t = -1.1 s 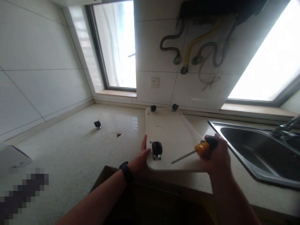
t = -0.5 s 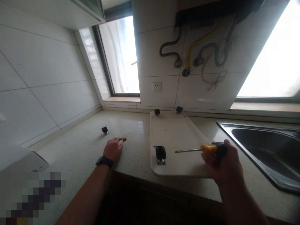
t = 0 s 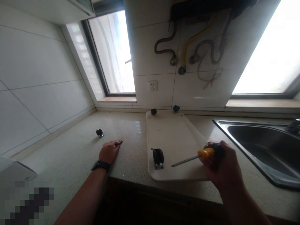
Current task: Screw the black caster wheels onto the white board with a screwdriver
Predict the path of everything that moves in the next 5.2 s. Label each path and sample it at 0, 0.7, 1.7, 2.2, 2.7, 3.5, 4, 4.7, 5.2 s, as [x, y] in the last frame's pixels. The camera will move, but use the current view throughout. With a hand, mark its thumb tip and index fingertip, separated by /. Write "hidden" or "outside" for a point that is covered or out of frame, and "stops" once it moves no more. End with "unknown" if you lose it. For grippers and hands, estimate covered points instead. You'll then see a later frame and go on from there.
yellow and black screwdriver: [203, 154] [203, 158] [206, 160] [207, 161] [207, 163] [206, 169] [209, 181] [185, 157] [172, 150]
small screw: hidden hidden [118, 143] [123, 142] [154, 169] [159, 177] [159, 178] [157, 167] [154, 166]
left hand: [119, 145]/[120, 144] [120, 146]/[121, 144] [119, 145]/[119, 143] [125, 143]/[123, 137] [152, 172]/[151, 149] [156, 180]/[167, 164] [156, 182]/[167, 172] [145, 160]/[146, 165] [148, 163]/[150, 176]

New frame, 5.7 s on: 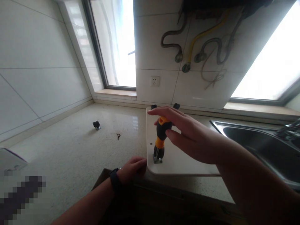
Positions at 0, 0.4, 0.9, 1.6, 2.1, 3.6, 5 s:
right hand: [164, 130]/[149, 116] [159, 128]/[144, 112] [158, 128]/[145, 118] [153, 127]/[162, 124] [151, 130]/[159, 121] [160, 130]/[152, 127] [151, 132]/[156, 124]

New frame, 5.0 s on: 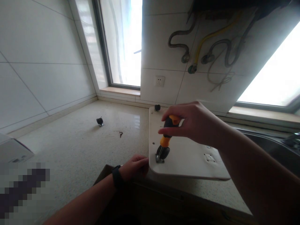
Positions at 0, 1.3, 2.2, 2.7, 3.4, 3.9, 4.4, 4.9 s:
yellow and black screwdriver: [166, 138] [163, 136] [164, 140] [164, 139] [187, 133] [224, 173] [232, 186] [258, 202]
white board: [179, 142] [179, 142] [179, 142] [179, 142] [184, 145] [201, 154] [211, 158] [214, 156]
black caster wheel: [163, 153] [163, 153] [163, 153] [163, 153] [170, 159] [212, 184] [233, 192] [250, 195]
left hand: [150, 158]/[146, 172] [150, 158]/[147, 171] [149, 158]/[147, 171] [150, 158]/[146, 171] [156, 164]/[153, 177] [182, 185]/[174, 203] [201, 197]/[195, 216] [197, 203]/[198, 209]
right hand: [157, 131]/[161, 123] [155, 129]/[164, 120] [169, 135]/[159, 127] [158, 135]/[163, 123] [191, 116]/[194, 108] [220, 177]/[201, 166] [220, 194]/[213, 178] [237, 198]/[230, 182]

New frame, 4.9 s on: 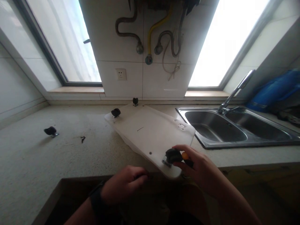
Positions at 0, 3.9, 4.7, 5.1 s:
yellow and black screwdriver: [187, 159] [172, 171] [195, 134] [173, 132]
white board: [153, 134] [142, 134] stops
small screw: hidden [130, 169] [156, 159] [154, 157]
left hand: [149, 177]/[152, 182] [130, 168]/[130, 171] [129, 174]/[133, 172] [122, 163]/[126, 163]
right hand: [175, 161]/[172, 151] [191, 170]/[189, 151] [212, 112]/[201, 113] [177, 114]/[178, 114]

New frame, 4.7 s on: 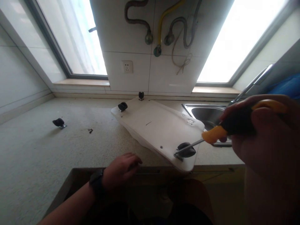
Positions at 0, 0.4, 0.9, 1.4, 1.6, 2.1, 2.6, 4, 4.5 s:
yellow and black screwdriver: [223, 130] [197, 128] [195, 128] [197, 129] [196, 129] [197, 128] [196, 129] [194, 128] [191, 127]
white board: [160, 129] [160, 129] [160, 129] [160, 129] [160, 129] [160, 129] [160, 129] [170, 133] [173, 137]
small screw: [175, 154] [176, 152] [176, 153] [175, 154] [175, 153] [175, 154] [174, 154] [186, 163] [185, 164]
left hand: [139, 167]/[142, 166] [131, 157]/[135, 157] [132, 156]/[135, 157] [131, 157]/[135, 158] [132, 157]/[135, 157] [131, 157]/[135, 158] [132, 157]/[135, 158] [170, 161]/[177, 169] [177, 167]/[181, 170]
right hand: [249, 107]/[232, 108] [204, 107]/[204, 108] [199, 111]/[201, 112] [203, 109]/[203, 111] [202, 110]/[203, 111] [204, 108]/[205, 111] [201, 112]/[203, 112] [200, 113]/[183, 91] [195, 115]/[179, 101]

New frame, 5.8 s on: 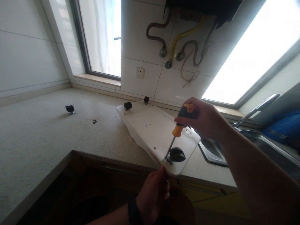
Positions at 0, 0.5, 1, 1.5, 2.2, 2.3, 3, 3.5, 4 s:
right hand: [175, 121]/[184, 112] [186, 119]/[175, 107] [178, 115]/[168, 105] [175, 116]/[168, 109] [177, 116]/[188, 114] [180, 117]/[190, 115] [173, 123]/[180, 116] [178, 123]/[172, 113] [176, 117]/[170, 106]

